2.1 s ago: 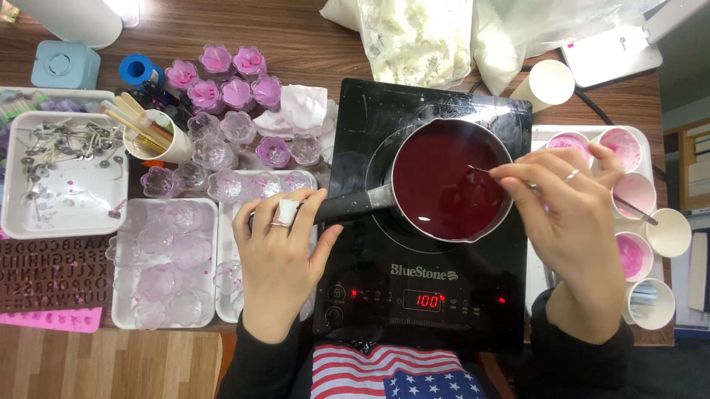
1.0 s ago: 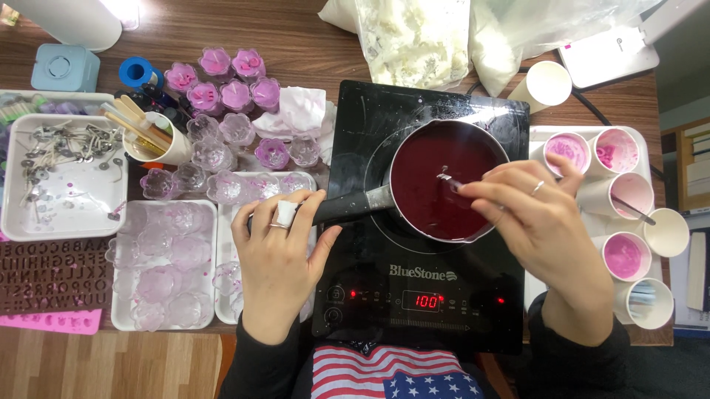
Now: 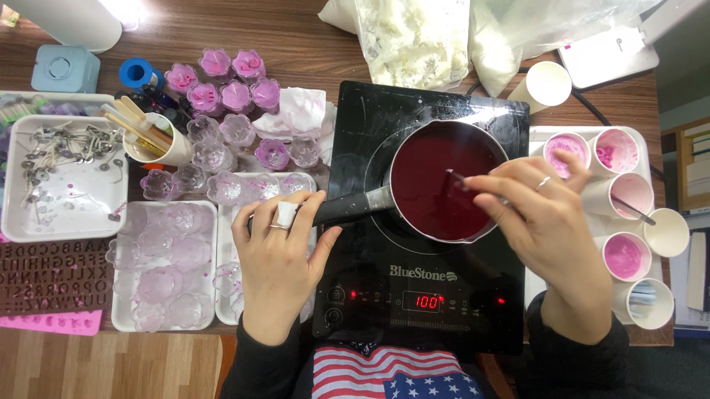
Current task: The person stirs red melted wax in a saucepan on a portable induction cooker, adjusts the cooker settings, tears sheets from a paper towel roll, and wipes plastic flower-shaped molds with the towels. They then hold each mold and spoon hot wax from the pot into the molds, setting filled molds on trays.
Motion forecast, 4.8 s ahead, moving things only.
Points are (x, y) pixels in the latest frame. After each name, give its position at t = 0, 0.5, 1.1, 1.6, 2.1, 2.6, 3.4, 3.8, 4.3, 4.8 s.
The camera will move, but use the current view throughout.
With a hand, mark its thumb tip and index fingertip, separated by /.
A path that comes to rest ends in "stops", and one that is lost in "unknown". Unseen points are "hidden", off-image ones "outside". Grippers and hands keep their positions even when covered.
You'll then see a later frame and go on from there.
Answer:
long metal spoon: (464, 182) (474, 234) (447, 192) (478, 211) (495, 177) (489, 219) (530, 200) (502, 227) (489, 174) (476, 189)
right hand: (477, 197)/(471, 187) (490, 236)/(485, 237) (466, 216)/(458, 201) (500, 211)/(495, 211) (507, 179)/(507, 187) (514, 197)/(504, 214) (630, 188)/(587, 193) (529, 220)/(517, 223) (507, 177)/(506, 180) (503, 186)/(495, 188)

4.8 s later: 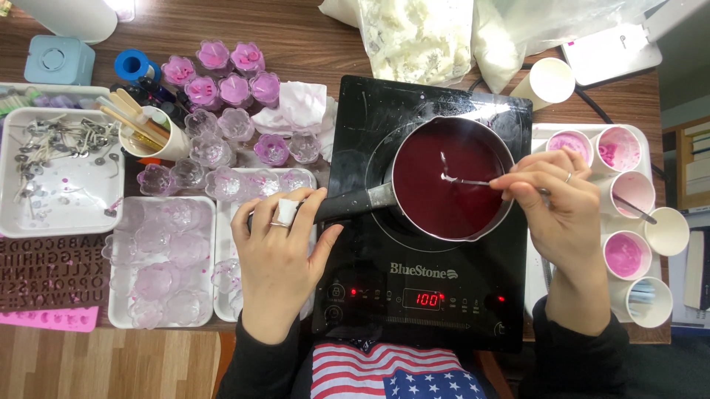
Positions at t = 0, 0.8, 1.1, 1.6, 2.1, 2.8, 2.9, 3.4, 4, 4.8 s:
long metal spoon: (479, 184) (499, 194) (509, 215) (469, 212) (489, 164) (482, 203) (493, 197) (515, 210) (521, 192) (482, 208)
right hand: (508, 181)/(499, 183) (595, 181)/(567, 187) (580, 224)/(557, 219) (499, 204)/(491, 205) (511, 164)/(507, 166) (534, 179)/(515, 190) (566, 170)/(543, 178) (590, 194)/(562, 199) (547, 176)/(541, 185) (525, 186)/(509, 198)

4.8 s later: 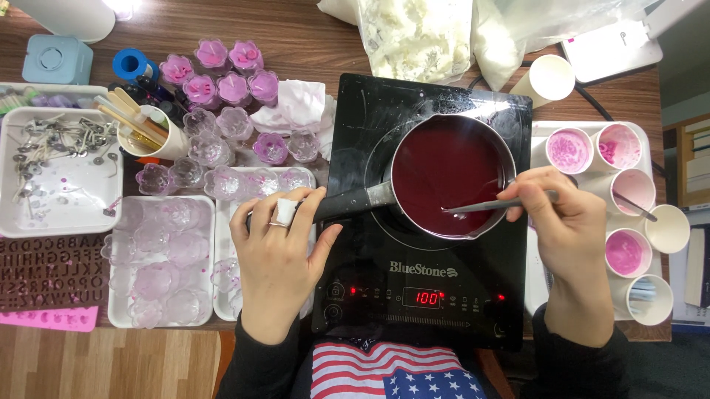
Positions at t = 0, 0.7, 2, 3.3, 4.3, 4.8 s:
long metal spoon: (483, 206) (501, 210) (483, 215) (508, 192) (517, 190) (468, 209)
right hand: (525, 184)/(509, 195) (566, 192)/(542, 200) (515, 207)/(507, 209) (544, 176)/(537, 186) (538, 179)/(535, 190) (488, 237)/(487, 219)

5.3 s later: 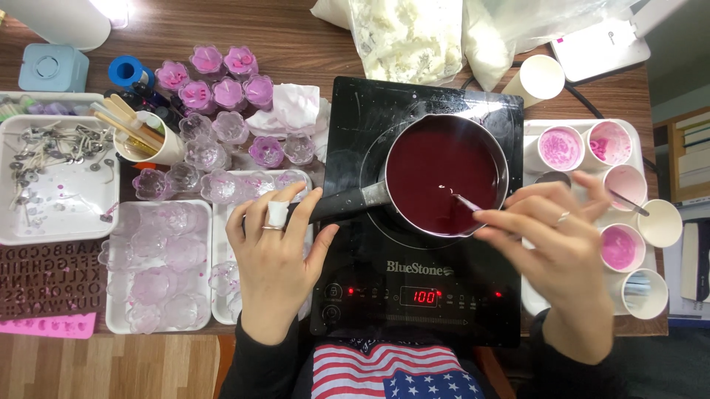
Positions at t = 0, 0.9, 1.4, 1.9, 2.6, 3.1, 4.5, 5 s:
long metal spoon: (466, 203) (482, 223) (499, 229) (489, 241) stops
saucepan with black handle: (445, 175) (454, 175) (454, 175) (454, 175) (454, 175) (454, 175) (444, 199) (455, 186)
left hand: (333, 226)/(317, 191) (382, 249)/(379, 231) (440, 288)/(446, 265) (464, 321)/(475, 294) (471, 334)/(478, 303) (456, 336)/(463, 304) (274, 279)/(248, 247) (342, 346)/(327, 314)
right hand: (475, 233)/(483, 218) (471, 253)/(481, 243) (478, 253)/(489, 246) (506, 288)/(522, 272) (510, 312)/(525, 282) (500, 312)/(512, 286) (312, 320)/(300, 272) (358, 329)/(348, 301)

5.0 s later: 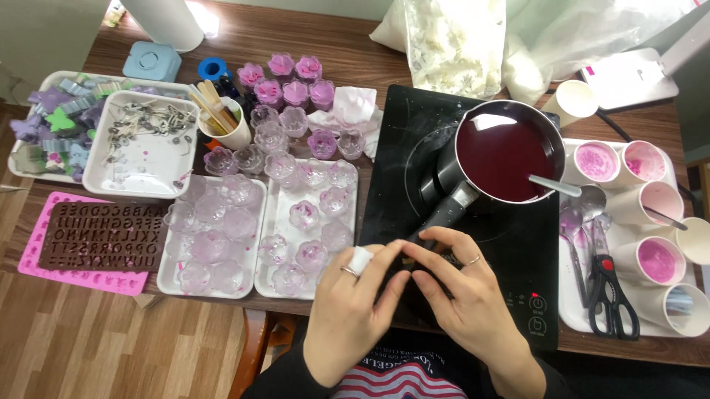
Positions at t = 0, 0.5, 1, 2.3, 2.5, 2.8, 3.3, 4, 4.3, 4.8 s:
saucepan with black handle: (505, 153) (502, 147) (495, 147) (479, 154) (483, 148) (473, 145) stops
white paper towel roll: (164, 18) (164, 18) (164, 18) (164, 18) (164, 18) (164, 18) (164, 18) (164, 18) (164, 18) outside
left hand: (404, 276)/(397, 240) (476, 324)/(478, 293) (495, 307)/(497, 271) (468, 284)/(466, 251) (438, 276)/(436, 241) (378, 267)/(369, 234) (267, 243)/(251, 213) (127, 113)/(102, 74) (107, 40)/outside outside
right hand: (414, 273)/(408, 244) (472, 302)/(481, 290) (557, 298)/(560, 265) (619, 243)/(595, 208) (569, 227)/(561, 201) (456, 230)/(440, 210) (307, 224)/(287, 206) (175, 97)/(158, 78) (149, 47)/(130, 22) outside

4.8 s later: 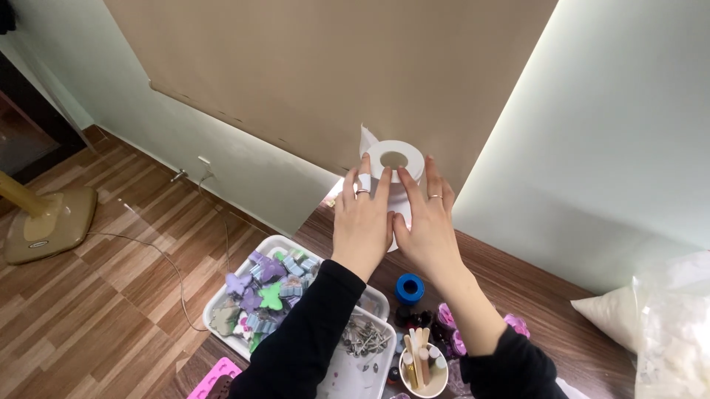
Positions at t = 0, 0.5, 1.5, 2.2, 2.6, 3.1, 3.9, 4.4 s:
white paper towel roll: (394, 188) (407, 211) outside outside outside outside outside outside
left hand: (387, 214)/(386, 168) (393, 246)/(381, 192) outside/(358, 376) outside outside outside outside outside
right hand: (397, 217)/(400, 170) (399, 230)/(422, 206) outside outside outside outside outside outside

